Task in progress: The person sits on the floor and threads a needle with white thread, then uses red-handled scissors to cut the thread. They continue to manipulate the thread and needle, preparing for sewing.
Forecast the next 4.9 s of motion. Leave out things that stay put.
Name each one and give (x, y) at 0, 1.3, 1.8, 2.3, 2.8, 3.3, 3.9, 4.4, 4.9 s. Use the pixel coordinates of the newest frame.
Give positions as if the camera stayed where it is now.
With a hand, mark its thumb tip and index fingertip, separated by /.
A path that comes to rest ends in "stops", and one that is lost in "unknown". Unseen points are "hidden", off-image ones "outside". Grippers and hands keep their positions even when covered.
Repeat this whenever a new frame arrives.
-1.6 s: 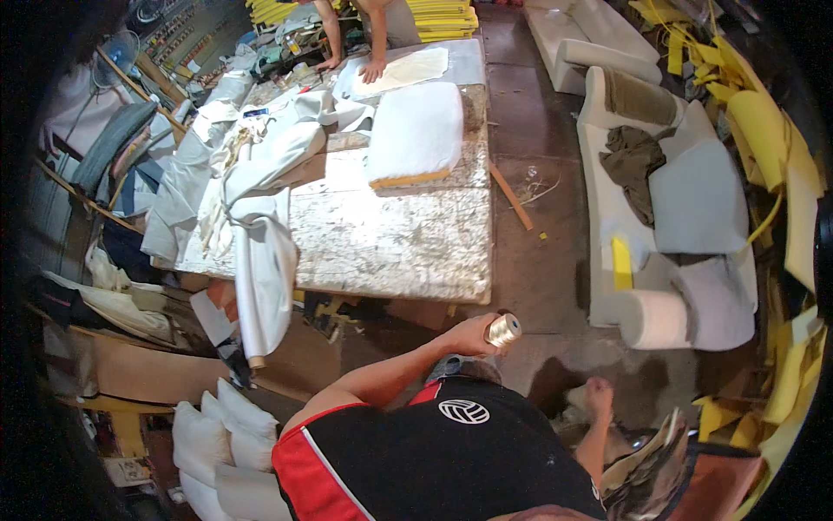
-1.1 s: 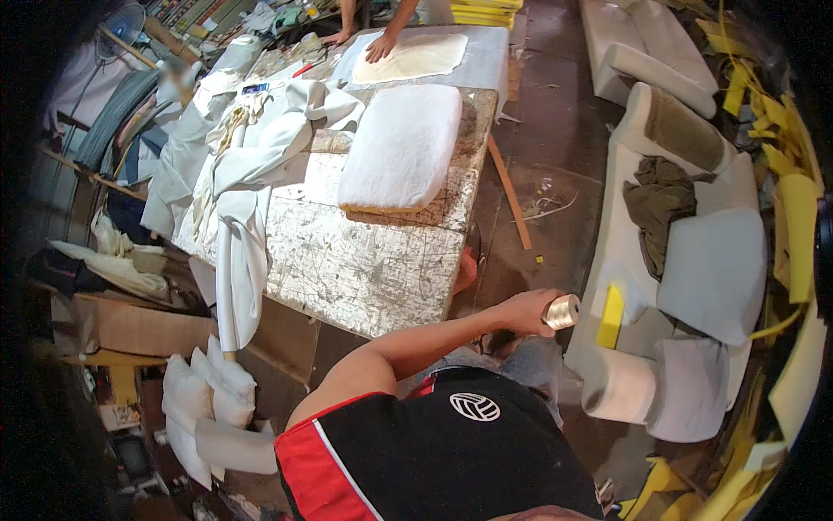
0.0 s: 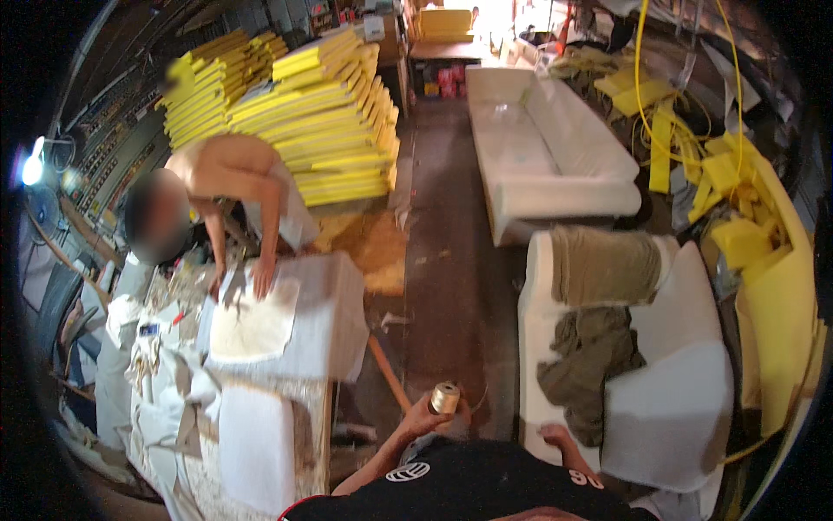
spool of white thread: (445, 397) (402, 194) (383, 141) (391, 126) (396, 116) (397, 101) (397, 90) (395, 89) (390, 72)
left hand: (445, 420)/(433, 398) (417, 187)/(406, 187) (390, 142)/(383, 143) (403, 122)/(399, 126) (402, 115)/(398, 118) (399, 101)/(395, 103) (403, 90)/(396, 92) (400, 87)/(394, 92) (394, 72)/(387, 72)

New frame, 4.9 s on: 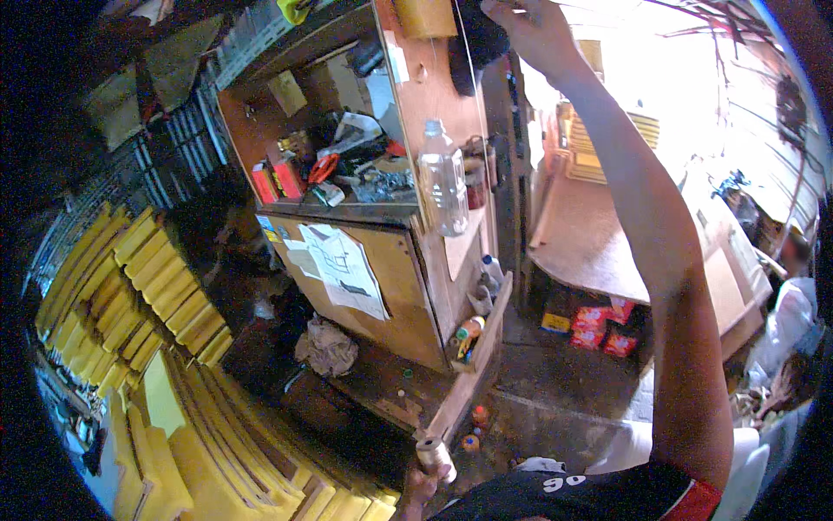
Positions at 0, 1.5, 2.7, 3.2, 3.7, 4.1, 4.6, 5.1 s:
spool of white thread: (433, 457) (428, 475) outside outside hidden hidden hidden hidden
left hand: (445, 470)/(427, 451) (438, 478)/(416, 473) outside outside unknown
right hand: (482, 11)/(479, 9) (522, 16)/(519, 13) (418, 484)/(415, 481) outside unknown

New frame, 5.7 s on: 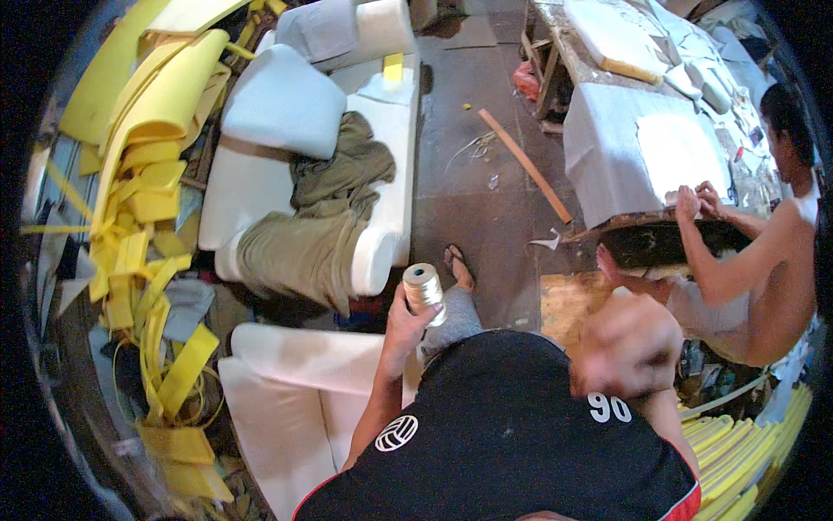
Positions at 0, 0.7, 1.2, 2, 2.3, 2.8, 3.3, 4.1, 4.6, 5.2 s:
spool of white thread: (423, 290) (406, 94) (395, 33) outside outside outside outside outside outside outside
curved sewing needle: (520, 298) outside outside outside outside outside outside hidden hidden outside
left hand: (439, 305)/(419, 280) (415, 99)/(403, 89) (404, 33)/(394, 34) outside outside outside outside outside outside outside
right hand: (615, 399)/(571, 352) outside outside outside outside outside outside outside outside outside

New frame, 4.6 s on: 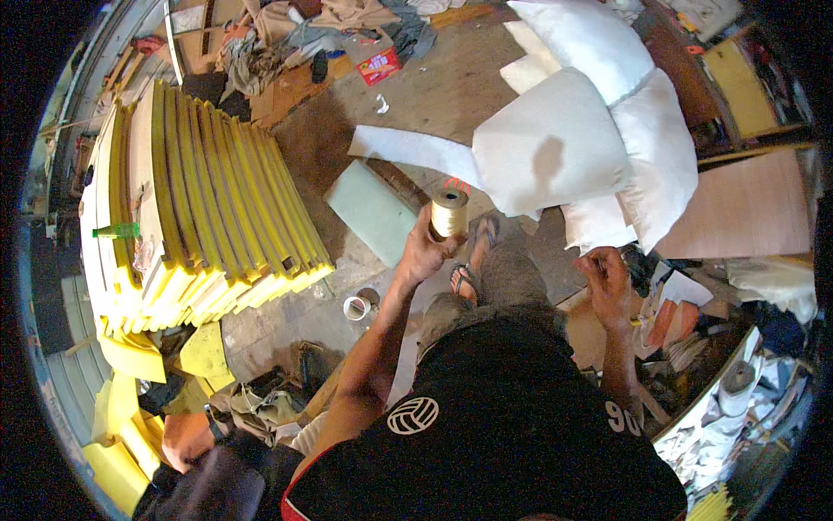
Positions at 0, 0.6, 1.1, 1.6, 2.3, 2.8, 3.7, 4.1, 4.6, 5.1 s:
spool of white thread: (449, 214) (406, 94) (425, 7) (370, 20) (399, 54) (421, 82) (432, 81) (440, 96) (438, 109) (430, 112)
curved sewing needle: hidden (519, 72) (542, 80) (511, 66) (479, 54) (478, 76) (476, 109) (477, 112) (472, 110) (463, 96)
left hand: (462, 238)/(448, 205) (414, 163)/(394, 151) (412, 84)/(404, 74) (369, 78)/(372, 74) (388, 79)/(391, 75) (413, 94)/(414, 85) (437, 88)/(440, 75) (452, 104)/(451, 94) (442, 128)/(436, 115) (428, 124)/(425, 114)
right hand: (585, 261)/(589, 259) (524, 70)/(527, 69) (549, 77)/(554, 79) (472, 129)/(475, 129) (495, 48)/(496, 51) (477, 98)/(478, 100) (479, 110)/(481, 109) (479, 112)/(482, 111) (475, 111)/(477, 111) (463, 97)/(466, 97)

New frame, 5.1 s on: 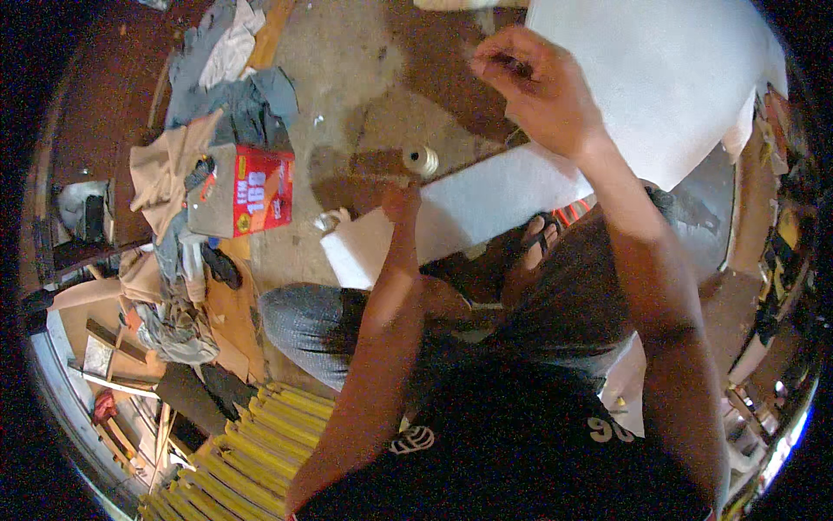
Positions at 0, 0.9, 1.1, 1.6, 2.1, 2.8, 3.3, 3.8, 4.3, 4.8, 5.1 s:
curved sewing needle: (474, 63) (398, 105) (381, 99) (418, 122) (366, 73) (382, 79) (392, 83) (361, 103) (367, 101) (389, 145) (393, 126)
red-handled scissors: (571, 214) (571, 214) (571, 214) (571, 214) hidden hidden (722, 167) (454, 160) (443, 169) (442, 156) (443, 148)
left hand: (414, 177)/(393, 169) (382, 119)/(382, 114) (366, 121)/(366, 115) (399, 132)/(397, 124) (351, 100)/(347, 87) (370, 82)/(366, 73) (393, 99)/(392, 75) (364, 124)/(361, 90) (373, 127)/(365, 82) (387, 131)/(372, 95) (390, 134)/(382, 109)
right hand: (481, 64)/(481, 58) (511, 83)/(505, 82) (510, 92)/(502, 89) (475, 117)/(464, 93) (608, 201)/(607, 200) (594, 266)/(595, 264) (697, 164)/(699, 148) (438, 176)/(463, 163) (433, 199)/(454, 157) (434, 182)/(469, 150) (440, 174)/(464, 134)

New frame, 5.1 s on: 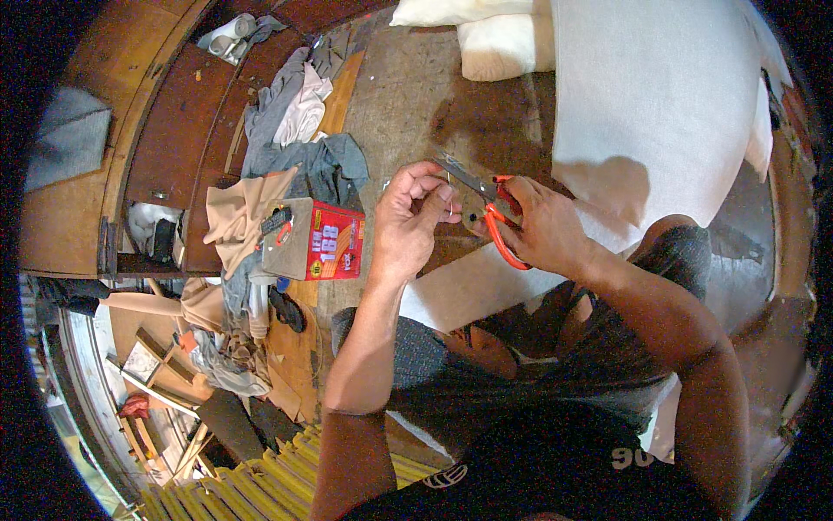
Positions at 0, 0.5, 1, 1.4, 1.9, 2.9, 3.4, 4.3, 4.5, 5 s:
spool of white thread: (475, 221) (475, 221) (475, 221) (475, 221) (475, 221) (475, 221) (475, 221) (467, 228) (447, 184) hidden
curved sewing needle: (449, 184) (454, 189) (450, 187) (450, 187) (452, 192) (499, 219) hidden hidden hidden hidden
red-handled scissors: (492, 203) (494, 190) (493, 188) (492, 188) (491, 189) (522, 165) (526, 217) (535, 265) stops
left hand: (447, 190)/(440, 170) (454, 193)/(444, 171) (451, 196)/(443, 176) (450, 199)/(443, 177) (447, 196)/(439, 176) (490, 227)/(492, 219) (408, 168)/(405, 165) (355, 152)/(349, 150) (350, 152)/(345, 152) (449, 198)/(447, 195)
right hand: (489, 224)/(508, 189) (494, 210)/(508, 172) (493, 211)/(505, 171) (494, 209)/(505, 172) (494, 211)/(505, 175) (505, 197)/(505, 174) (537, 221)/(537, 209) (485, 218)/(473, 196) (478, 177)/(474, 153) (514, 14)/outside

